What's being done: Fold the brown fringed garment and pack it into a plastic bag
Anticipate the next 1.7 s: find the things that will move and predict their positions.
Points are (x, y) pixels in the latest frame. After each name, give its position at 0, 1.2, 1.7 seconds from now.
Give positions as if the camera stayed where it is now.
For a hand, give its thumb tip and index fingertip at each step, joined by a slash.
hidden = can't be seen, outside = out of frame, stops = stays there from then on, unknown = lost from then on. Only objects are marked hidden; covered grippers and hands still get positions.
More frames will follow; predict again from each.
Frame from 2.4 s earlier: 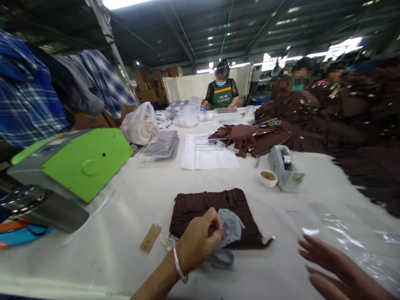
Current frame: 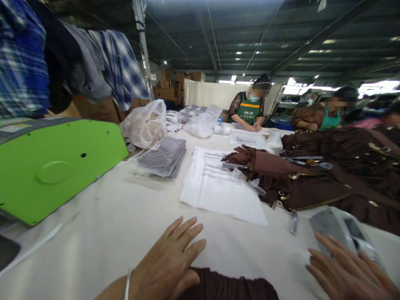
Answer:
left hand: (192, 275)/(207, 245) (225, 211)/(227, 211) (225, 205)/(224, 207)
right hand: (314, 267)/(303, 257) (233, 200)/(235, 204) (233, 208)/(235, 208)

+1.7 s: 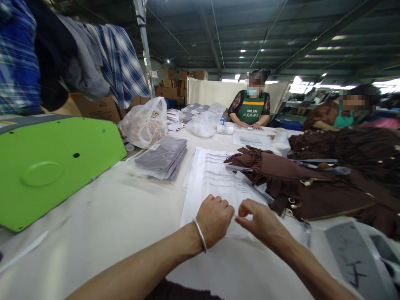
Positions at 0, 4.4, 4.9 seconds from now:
frosted plastic packing bag: (219, 192) outside outside
left hand: (230, 214)/(228, 216) outside outside

